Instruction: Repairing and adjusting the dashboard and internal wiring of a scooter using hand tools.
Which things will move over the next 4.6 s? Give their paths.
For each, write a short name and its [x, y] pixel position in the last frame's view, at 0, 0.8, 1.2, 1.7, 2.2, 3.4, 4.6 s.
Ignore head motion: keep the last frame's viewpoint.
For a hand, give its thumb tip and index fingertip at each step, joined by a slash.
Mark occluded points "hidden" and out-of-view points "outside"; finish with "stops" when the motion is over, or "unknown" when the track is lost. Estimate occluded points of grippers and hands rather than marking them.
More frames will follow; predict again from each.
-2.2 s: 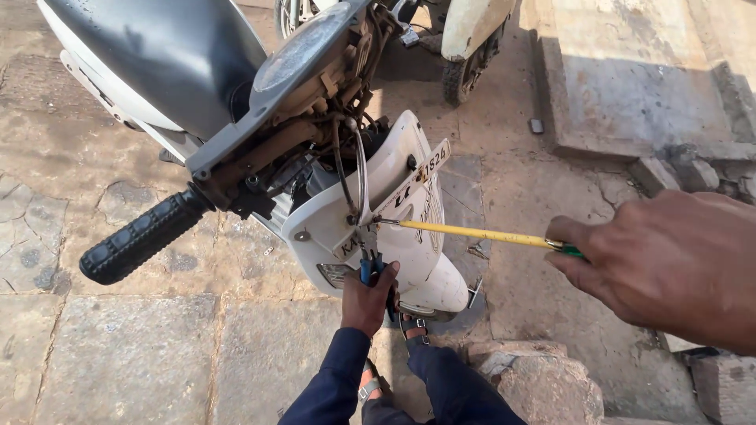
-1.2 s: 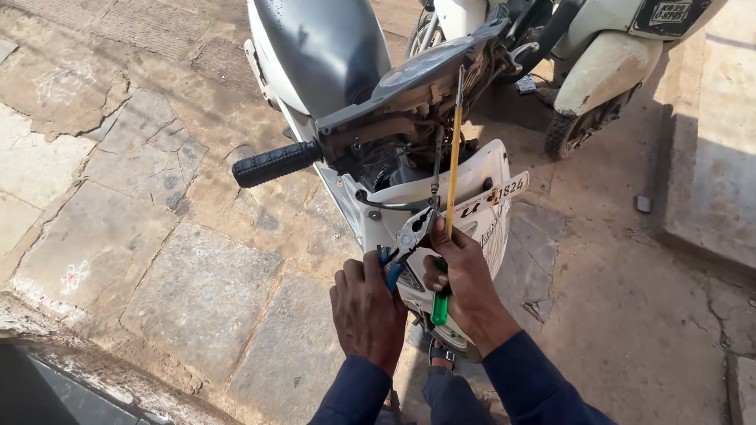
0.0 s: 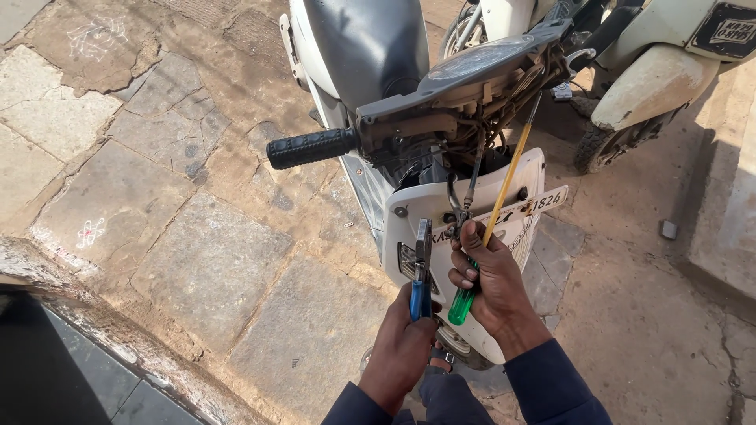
yellow screwdriver with green handle: [497, 210] [493, 212] [493, 216] [484, 221] [492, 257] [491, 258] [593, 330]
blue-handled pliers: [421, 281] [428, 279] [425, 281] [420, 286] [414, 282] [425, 286] [443, 271]
silver brake lever: [454, 201] hidden hidden hidden hidden hidden [496, 195]
dark brake cable: [476, 169] [467, 177] [465, 179] [458, 183] [454, 185] [454, 185] [474, 185]
left hand: [429, 319]/[435, 295] [438, 322]/[442, 311] [443, 310]/[438, 319] [450, 303]/[429, 322] [428, 294]/[419, 309] [441, 297]/[431, 313] [463, 270]/[449, 297]
right hand: [476, 223]/[462, 238] [458, 231]/[452, 243] [458, 235]/[453, 245] [456, 237]/[445, 244] [481, 262]/[475, 276] [478, 278]/[466, 288] [656, 402]/[653, 378]

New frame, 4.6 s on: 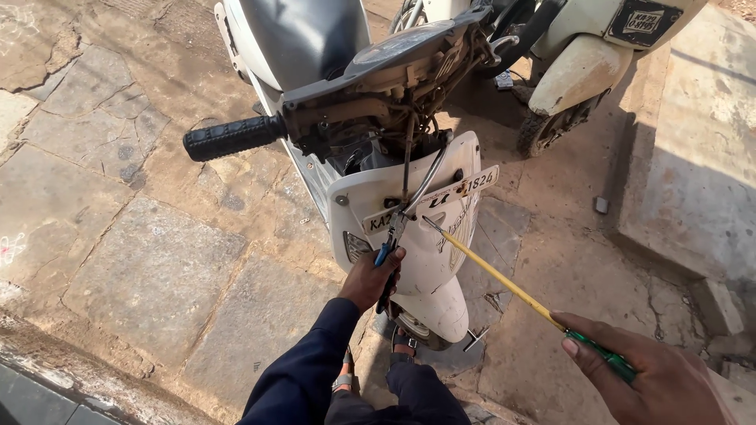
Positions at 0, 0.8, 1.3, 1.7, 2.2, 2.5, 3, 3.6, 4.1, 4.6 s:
yellow screwdriver with green handle: [520, 293] [513, 298] [501, 322] [499, 297] [510, 303] [521, 278] [507, 279] [499, 302] [516, 297] [520, 308]
left hand: [403, 249]/[393, 276] [405, 249]/[392, 276] [403, 246]/[390, 276] [404, 257]/[386, 271] [401, 255]/[380, 274] [402, 257]/[384, 271] [397, 260]/[380, 273] [396, 262]/[378, 269] [395, 257]/[380, 264] [397, 253]/[383, 262]
right hand: [571, 349]/[571, 330] [562, 351]/[561, 335] [542, 345]/[535, 343] [544, 349]/[545, 334] [546, 338]/[546, 346] [564, 340]/[575, 323] [544, 337]/[560, 334] [540, 354]/[538, 351] [539, 339]/[552, 321] [537, 351]/[549, 329]

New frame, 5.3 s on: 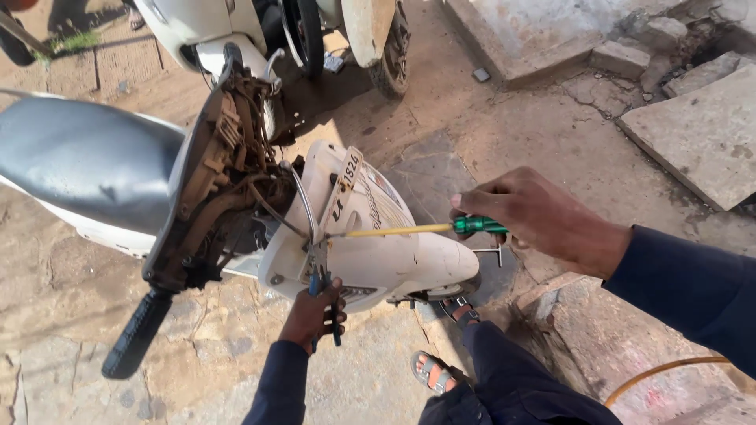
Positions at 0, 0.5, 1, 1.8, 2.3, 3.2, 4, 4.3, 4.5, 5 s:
yellow screwdriver with green handle: [423, 229] [420, 223] [419, 235] [426, 223] [419, 223] [427, 214] [423, 230] [428, 232] [410, 262] [445, 241]
blue-handled pliers: [319, 281] [312, 280] [315, 282] [320, 283] [314, 280] [317, 283] [312, 293] [319, 290] [326, 281] [365, 318]
silver brake lever: [306, 202] [296, 203] [299, 202] [308, 203] [299, 200] [309, 202] [302, 211] [305, 222] hidden hidden
dark brake cable: [275, 215] [269, 215] [269, 217] [277, 217] [270, 214] [275, 215] [269, 221] [275, 229] [244, 246] [244, 246]
left hand: [340, 284]/[339, 300] [333, 276]/[330, 295] [336, 281]/[331, 299] [336, 281]/[334, 298] [336, 278]/[335, 296] [335, 283]/[332, 298] [335, 288]/[333, 304] [339, 284]/[338, 301] [344, 286]/[346, 295] [383, 320]/[385, 337]
right hand: [458, 206]/[465, 215] [472, 237]/[456, 216] [461, 250]/[463, 230] [469, 231]/[461, 207] [478, 233]/[460, 206] [461, 194]/[473, 205] [460, 241]/[469, 220] [469, 233]/[482, 214] [461, 262]/[469, 242] [441, 265]/[437, 275]

